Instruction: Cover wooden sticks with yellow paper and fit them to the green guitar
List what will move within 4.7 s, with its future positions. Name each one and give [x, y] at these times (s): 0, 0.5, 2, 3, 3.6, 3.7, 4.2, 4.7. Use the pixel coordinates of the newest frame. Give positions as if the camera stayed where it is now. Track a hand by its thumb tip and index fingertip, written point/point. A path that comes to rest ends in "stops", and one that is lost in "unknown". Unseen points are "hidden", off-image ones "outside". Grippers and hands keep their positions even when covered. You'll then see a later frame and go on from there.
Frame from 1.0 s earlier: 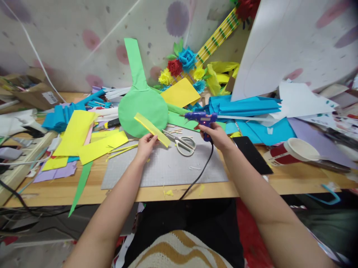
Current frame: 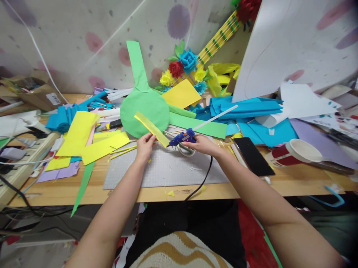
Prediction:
wooden stick with yellow paper cover: [152, 130] [153, 129] [164, 136] [168, 141] [165, 137] [161, 133] [151, 129] [155, 131]
blue hot glue gun: [184, 137] [184, 136] [182, 129] [182, 121] [198, 114] [200, 120] [200, 130] [200, 129]
left hand: [157, 135]/[157, 133] [158, 135]/[158, 134] [166, 142]/[167, 139] [168, 145]/[171, 144] [165, 143]/[168, 141] [163, 140]/[165, 137] [157, 134]/[156, 134] [162, 137]/[162, 135]
right hand: [182, 143]/[182, 140] [181, 142]/[182, 140] [179, 135]/[182, 136] [178, 126]/[182, 130] [193, 118]/[192, 126] [196, 124]/[197, 129] [201, 135]/[210, 136] [165, 137]/[166, 139]

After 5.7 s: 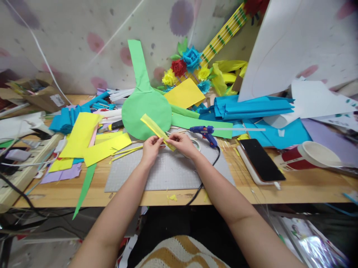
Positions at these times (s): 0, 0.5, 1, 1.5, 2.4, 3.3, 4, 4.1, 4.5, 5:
wooden stick with yellow paper cover: [158, 132] [166, 136] [164, 137] [167, 138] [169, 140] [163, 142] [161, 134] [161, 134] [152, 133] [146, 131]
white-handled scissors: [194, 144] [194, 144] [194, 144] [194, 144] [194, 144] [194, 144] [188, 145] [187, 145] [184, 146] [189, 143]
left hand: [164, 138]/[163, 138] [169, 142]/[168, 141] [169, 142]/[167, 142] [170, 144]/[167, 143] [162, 135]/[160, 137] [155, 133]/[150, 135] [160, 135]/[158, 136] [164, 137]/[162, 138] [158, 134]/[156, 136] [152, 132]/[149, 133]
right hand: [166, 141]/[167, 143] [164, 132]/[166, 135] [162, 134]/[165, 137] [164, 128]/[165, 131] [162, 138]/[166, 135] [159, 144]/[162, 142] [167, 146]/[169, 142] [167, 145]/[169, 142] [185, 144]/[188, 140] [192, 149]/[193, 147]

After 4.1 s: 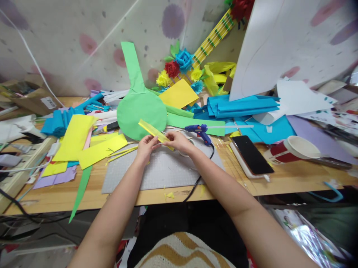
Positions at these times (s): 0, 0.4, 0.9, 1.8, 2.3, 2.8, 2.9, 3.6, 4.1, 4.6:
wooden stick with yellow paper cover: [157, 134] [148, 133] [142, 132] [146, 132] [146, 133] [146, 131] [146, 131] [147, 130] [151, 133] [155, 135]
left hand: [159, 137]/[157, 138] [153, 134]/[151, 136] [148, 132]/[145, 133] [150, 133]/[148, 134] [151, 134]/[148, 135] [151, 134]/[148, 135] [151, 133]/[148, 135] [151, 134]/[148, 135] [156, 136]/[154, 137] [159, 138]/[157, 136]
right hand: [163, 144]/[164, 141] [180, 143]/[183, 139] [187, 147]/[188, 145] [175, 153]/[181, 148] [174, 153]/[181, 150] [174, 153]/[182, 150] stops

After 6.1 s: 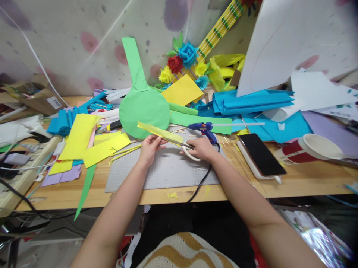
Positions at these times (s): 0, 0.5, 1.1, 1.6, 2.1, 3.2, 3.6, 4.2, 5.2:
white-handled scissors: [184, 147] [183, 146] [184, 146] [183, 146] [180, 144] [182, 144] [181, 143] [182, 142] [183, 132]
left hand: [162, 137]/[160, 138] [162, 137]/[160, 137] [162, 137]/[161, 137] [163, 138]/[162, 138] [159, 137]/[159, 136] [162, 138]/[161, 139] [162, 138]/[161, 139] [164, 139]/[163, 137] [151, 133]/[153, 134]
right hand: [182, 151]/[189, 149] [182, 151]/[189, 149] [182, 150]/[189, 149] [181, 150]/[188, 148] [180, 148]/[184, 145] [181, 147]/[185, 145] [181, 146]/[185, 143] [179, 145]/[184, 143] [180, 143]/[183, 140]

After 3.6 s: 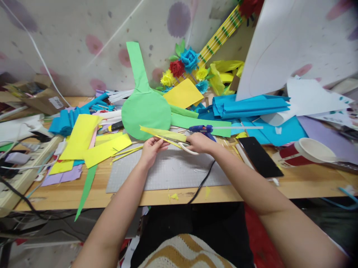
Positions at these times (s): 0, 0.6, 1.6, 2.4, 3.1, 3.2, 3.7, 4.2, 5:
white-handled scissors: [182, 145] [183, 144] [185, 134] [182, 143] [178, 143] [179, 143] [180, 142] stops
left hand: [164, 140]/[163, 140] [166, 140]/[165, 139] [153, 135]/[155, 136] [151, 134]/[155, 135] [150, 133]/[156, 135] [153, 134]/[155, 136] [159, 137]/[160, 137] [162, 138]/[162, 140] [163, 138]/[164, 139]
right hand: [183, 148]/[186, 145] [180, 147]/[185, 145] [181, 144]/[185, 142] [181, 149]/[185, 152] [177, 150]/[182, 152] [177, 149]/[181, 151] [178, 147]/[185, 149] stops

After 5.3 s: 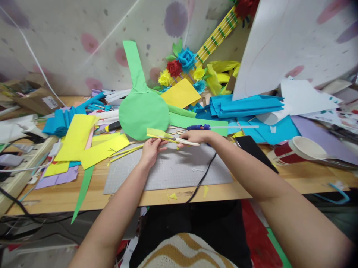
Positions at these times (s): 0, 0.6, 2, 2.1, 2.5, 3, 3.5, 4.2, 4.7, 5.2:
wooden stick with yellow paper cover: [162, 138] [162, 138] [157, 151] [157, 151] [157, 152] [156, 152] [155, 146] [162, 141] [167, 143] [158, 139]
blue hot glue gun: [201, 128] [201, 128] [201, 128] [201, 128] [201, 128] [201, 128] [201, 128] [201, 130] [205, 124] [190, 139]
white-handled scissors: [179, 141] [176, 139] [182, 139] [181, 140] [180, 139] [179, 138] [182, 145] stops
left hand: [161, 139]/[161, 139] [161, 138]/[161, 138] [164, 140]/[165, 135] [164, 140]/[164, 135] [165, 140]/[165, 136] [164, 140]/[165, 136] [155, 134]/[155, 134] [157, 135]/[154, 135] [161, 137]/[158, 136] [154, 134]/[150, 134]
right hand: [178, 148]/[181, 147] [175, 148]/[177, 144] [177, 145]/[186, 148] [178, 148]/[185, 149] [176, 147]/[183, 147] [177, 146]/[186, 147] [183, 148]/[187, 145] [207, 137]/[213, 137] [199, 131]/[199, 130] [187, 145]/[188, 145]

